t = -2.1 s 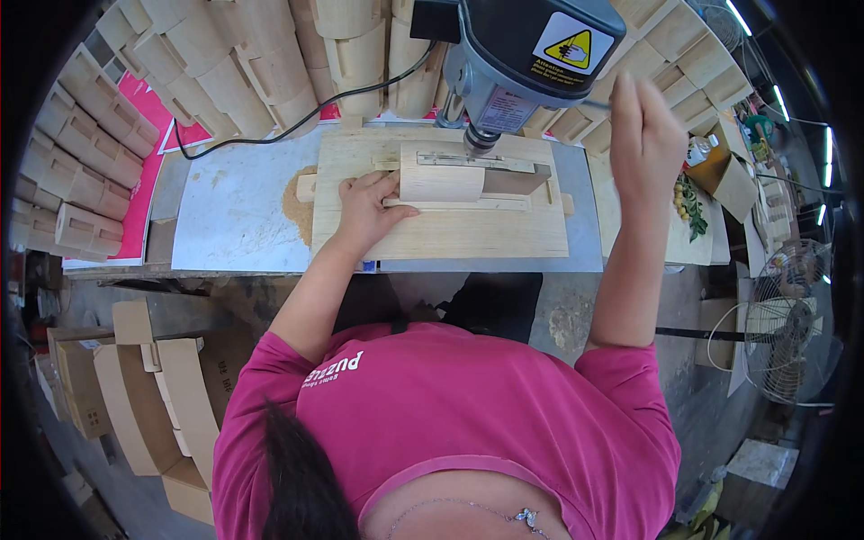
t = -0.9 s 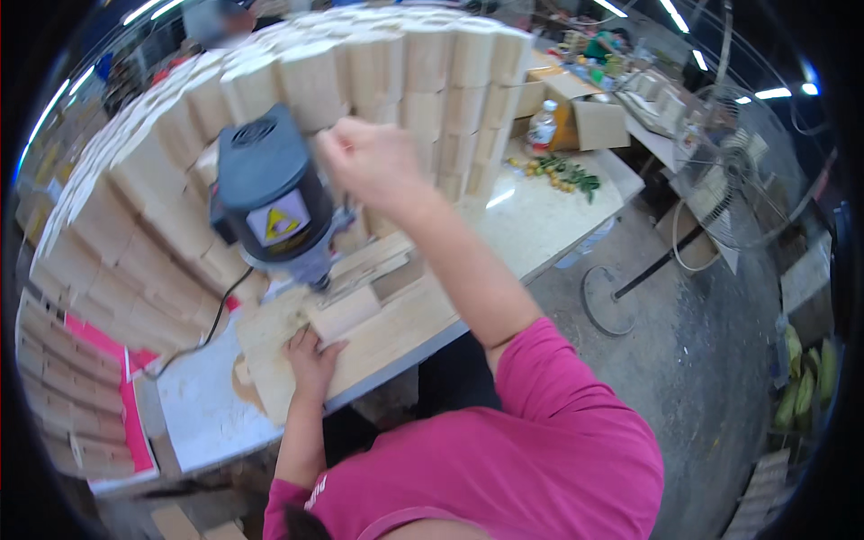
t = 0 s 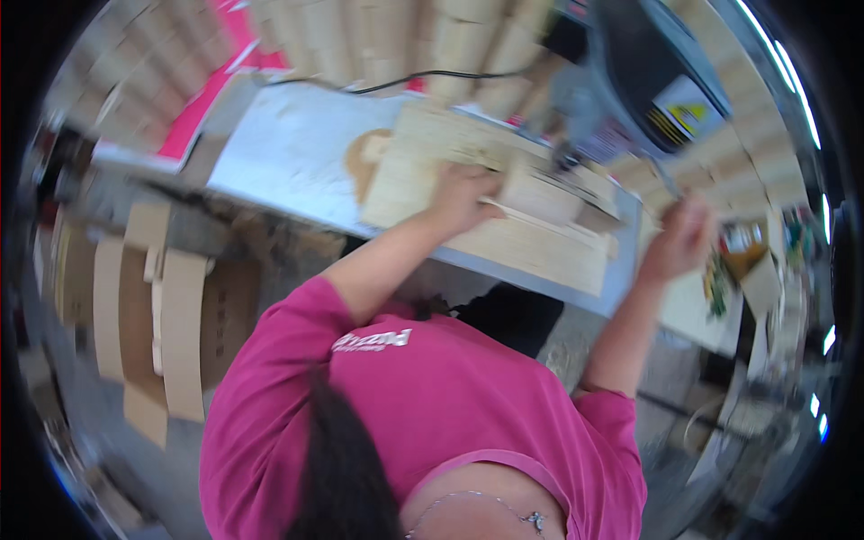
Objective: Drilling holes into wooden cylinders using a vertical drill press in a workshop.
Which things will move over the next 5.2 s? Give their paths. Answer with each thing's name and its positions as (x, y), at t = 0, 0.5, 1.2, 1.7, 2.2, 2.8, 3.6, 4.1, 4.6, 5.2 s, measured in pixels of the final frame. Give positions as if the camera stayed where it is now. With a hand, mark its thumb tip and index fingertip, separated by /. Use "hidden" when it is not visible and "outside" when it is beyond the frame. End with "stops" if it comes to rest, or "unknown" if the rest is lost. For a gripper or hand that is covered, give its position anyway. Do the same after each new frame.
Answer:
pale grooved wooden cylinder: (543, 193) (548, 196) (389, 215) (423, 237) (494, 246) (532, 194) (517, 185) (514, 185) (511, 186) (537, 197)
wooden jig with metal guide: (591, 221) (597, 226) (519, 310) (525, 297) (543, 285) (575, 222) (567, 214) (565, 214) (561, 212) (584, 223)
drill press feed lever with red knob: (670, 182) (667, 174) hidden hidden hidden hidden (712, 125) (643, 198) (681, 169) (659, 191)
left hand: (501, 218)/(503, 186) (511, 220)/(509, 191) (358, 173)/(368, 184) (394, 193)/(388, 216) (468, 219)/(463, 229) (485, 226)/(492, 179) (478, 211)/(484, 175) (473, 212)/(479, 175) (475, 213)/(480, 178) (497, 219)/(502, 184)
right hand: (686, 193)/(680, 189) (677, 168)/(674, 153) (563, 292)/(559, 291) (590, 314)/(592, 297) (579, 296)/(582, 281) (589, 226)/(604, 210) (723, 109)/(715, 100) (623, 221)/(622, 215) (706, 156)/(695, 162) (661, 212)/(654, 219)

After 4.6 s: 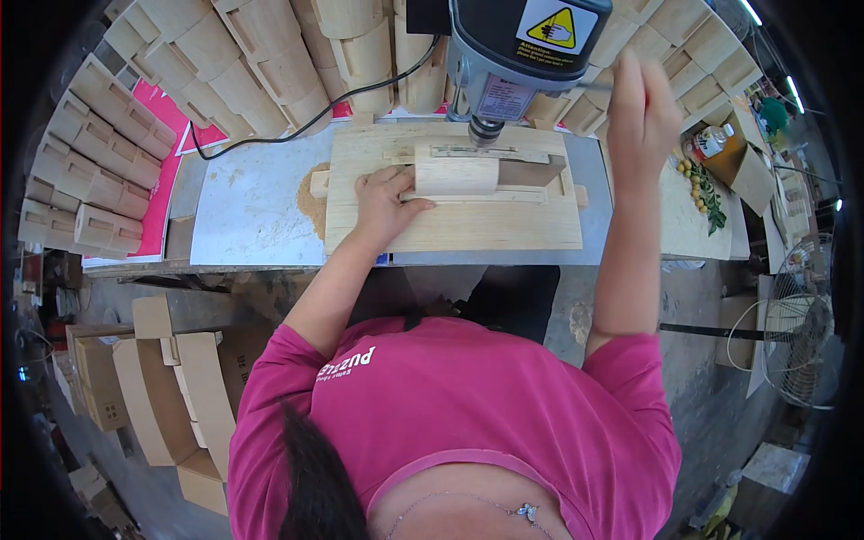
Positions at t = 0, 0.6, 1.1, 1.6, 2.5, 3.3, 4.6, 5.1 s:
pale grooved wooden cylinder: (456, 170) (486, 171) (487, 171) (488, 170) (234, 208) (144, 209) (70, 201) (66, 207)
wooden jig with metal guide: (513, 177) (540, 180) (538, 179) (542, 179) (493, 227) (509, 221) stops
drill press feed lever with red knob: (599, 88) (585, 120) (574, 134) (613, 18) hidden hidden hidden hidden
left hand: (432, 208)/(424, 174) (454, 207)/(447, 172) (456, 206)/(447, 173) (462, 205)/(451, 174) (239, 199)/(222, 196) (174, 210)/(148, 219) (90, 192)/(65, 220) (174, 68)/(143, 69)
right hand: (618, 63)/(612, 74) (596, 139)/(593, 150) (571, 159)/(570, 154) (610, 17)/(598, 14) (547, 234)/(547, 218) (562, 239)/(567, 223) (559, 245)/(563, 230) (555, 244)/(562, 229)

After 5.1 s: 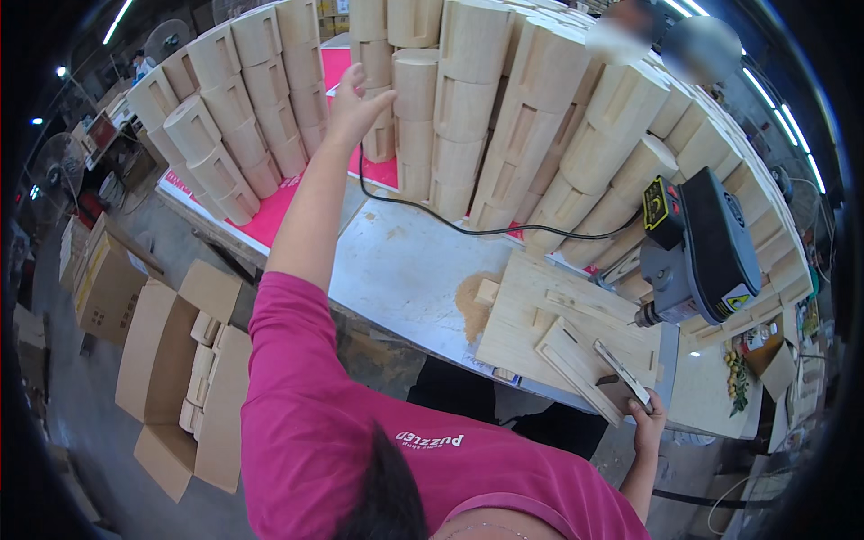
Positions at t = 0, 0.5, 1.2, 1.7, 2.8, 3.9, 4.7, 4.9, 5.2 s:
pinkish grooved wooden cylinder: (416, 85) (412, 82) (541, 281) (554, 359) (596, 340) (586, 327) (592, 323) (599, 320) (612, 329)
wooden jig with metal guide: (598, 374) (597, 371) (588, 377) (592, 380) (624, 362) (619, 345) (633, 342) (638, 338) (648, 348)
drill press feed lever with red knob: hidden hidden hidden (735, 246) hidden (718, 311) (684, 322) hidden hidden
left hand: (393, 94)/(354, 67) (426, 101)/(391, 66) (510, 308)/(518, 230) (524, 373)/(562, 332) (556, 361)/(567, 324) (550, 349)/(558, 321) (560, 346)/(564, 315) (565, 346)/(572, 315) (579, 352)/(578, 332)
right hand: (630, 402)/(638, 391) (626, 400)/(632, 392) (627, 395)/(631, 382) (625, 390)/(629, 376) (635, 364)/(648, 356) (742, 302)/(732, 310) (675, 348)/(674, 333) (737, 290)/(730, 281) (737, 239)/(737, 222)

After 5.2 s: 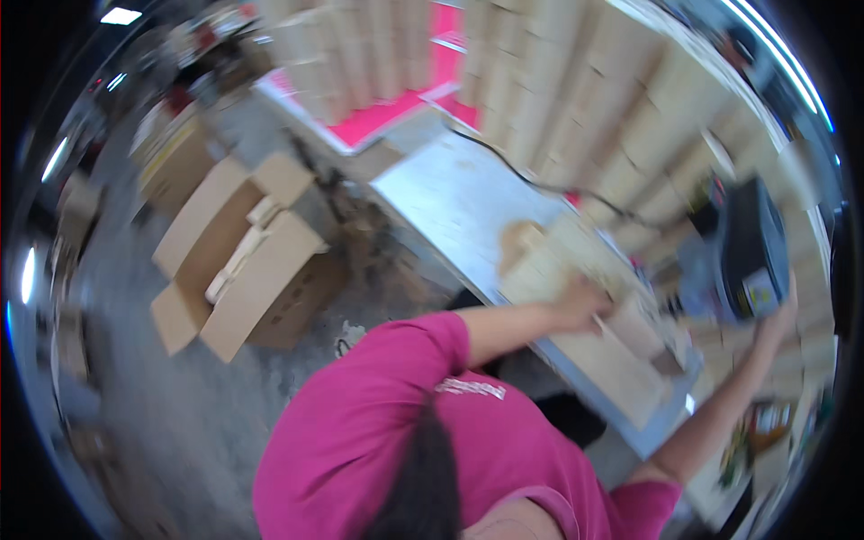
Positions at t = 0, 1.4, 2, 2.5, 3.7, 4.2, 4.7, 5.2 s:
pinkish grooved wooden cylinder: (635, 324) (623, 318) (595, 326) (552, 295) (620, 312) (612, 303) stops
wooden jig with metal guide: (663, 359) (652, 354) (627, 373) (611, 362) (646, 347) (641, 341) stops
drill press feed lever with red knob: hidden (761, 300) (781, 292) (781, 292) (781, 292) (781, 292) (738, 333) (704, 341)
left hand: (596, 336)/(601, 315) (586, 328)/(601, 301) (563, 328)/(563, 310) (556, 262)/(539, 272) (579, 320)/(594, 292) (570, 312)/(587, 287) (566, 312)/(584, 288) (570, 312)/(578, 294)
right hand: (780, 279)/(784, 263) (784, 262)/(772, 271) (647, 380)/(655, 369) (634, 382)/(643, 369) (654, 353)/(671, 340) (800, 303)/(806, 290) (748, 332)/(746, 336) (675, 352)/(682, 345)

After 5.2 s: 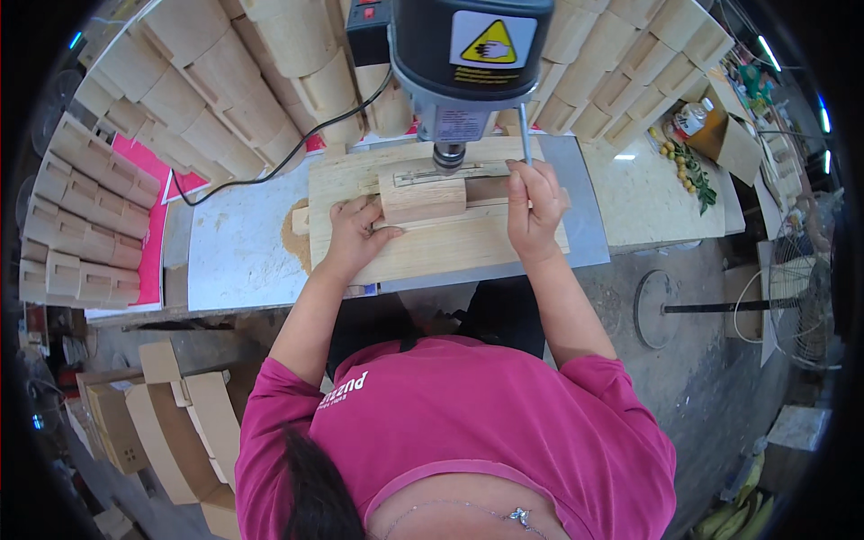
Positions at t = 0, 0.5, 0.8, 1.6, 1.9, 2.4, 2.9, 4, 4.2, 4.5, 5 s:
pinkish grooved wooden cylinder: (423, 193) (434, 194) (437, 192) (453, 193) (441, 195) (439, 193) (447, 199) (422, 241) (430, 234) (442, 201) (425, 188)
wooden jig with metal guide: (483, 192) (494, 189) (497, 188) (503, 192) (489, 183) (497, 188) (505, 203) (484, 247) (492, 240) (499, 206) (485, 190)
drill press feed lever with red knob: (525, 139) (533, 72) (531, 49) (527, 149) (516, 140) (530, 41) (551, 13) (551, 13) hidden hidden hidden
left hand: (396, 235)/(387, 215) (408, 235)/(401, 212) (414, 233)/(405, 207) (423, 234)/(412, 205) (418, 235)/(406, 209) (416, 234)/(406, 208) (419, 235)/(408, 210) (396, 258)/(392, 245) (405, 272)/(392, 239) (416, 239)/(400, 204) (402, 230)/(389, 202)
right hand: (508, 176)/(509, 164) (523, 5)/(527, 23) outside/(521, 14) (521, 182)/(517, 178) (508, 179)/(506, 173) outside/(525, 10) (515, 195)/(517, 178) (501, 246)/(500, 225) (506, 236)/(507, 213) (510, 204)/(515, 180) (517, 152)/(526, 119)

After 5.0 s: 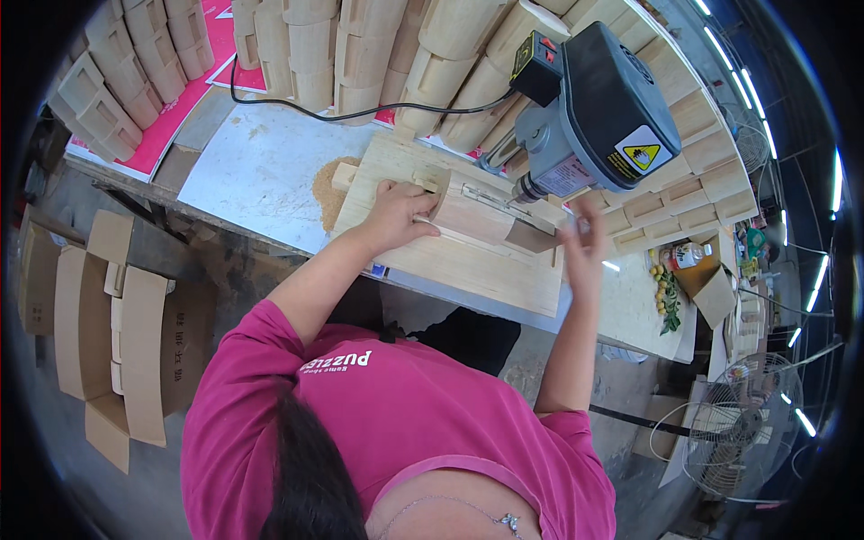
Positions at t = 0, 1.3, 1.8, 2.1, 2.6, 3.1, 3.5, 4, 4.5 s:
pinkish grooved wooden cylinder: (475, 209) (469, 212) (488, 222) (491, 221) (492, 225) (490, 218) (489, 224) (450, 222) (371, 212)
wooden jig with metal guide: (524, 238) (517, 237) (534, 243) (535, 245) (532, 245) (535, 241) (533, 246) (508, 271) (481, 276)
drill press feed lever with red knob: hidden (588, 215) (641, 161) (643, 190) (591, 219) (638, 201) (671, 145) stops
left hand: (435, 234)/(437, 204) (429, 235)/(436, 205) (452, 240)/(459, 209) (451, 242)/(457, 211) (452, 243)/(457, 214) (451, 240)/(458, 211) (451, 243)/(458, 213) (408, 234)/(410, 209) (344, 175)/(342, 191)
right hand: (569, 222)/(588, 201) (571, 238)/(571, 231) (666, 111)/(655, 120) (663, 170)/(655, 177) (565, 239)/(567, 234) (649, 187)/(643, 193) (643, 158)/(636, 143) (544, 269)/(544, 258) (518, 289)/(524, 272)

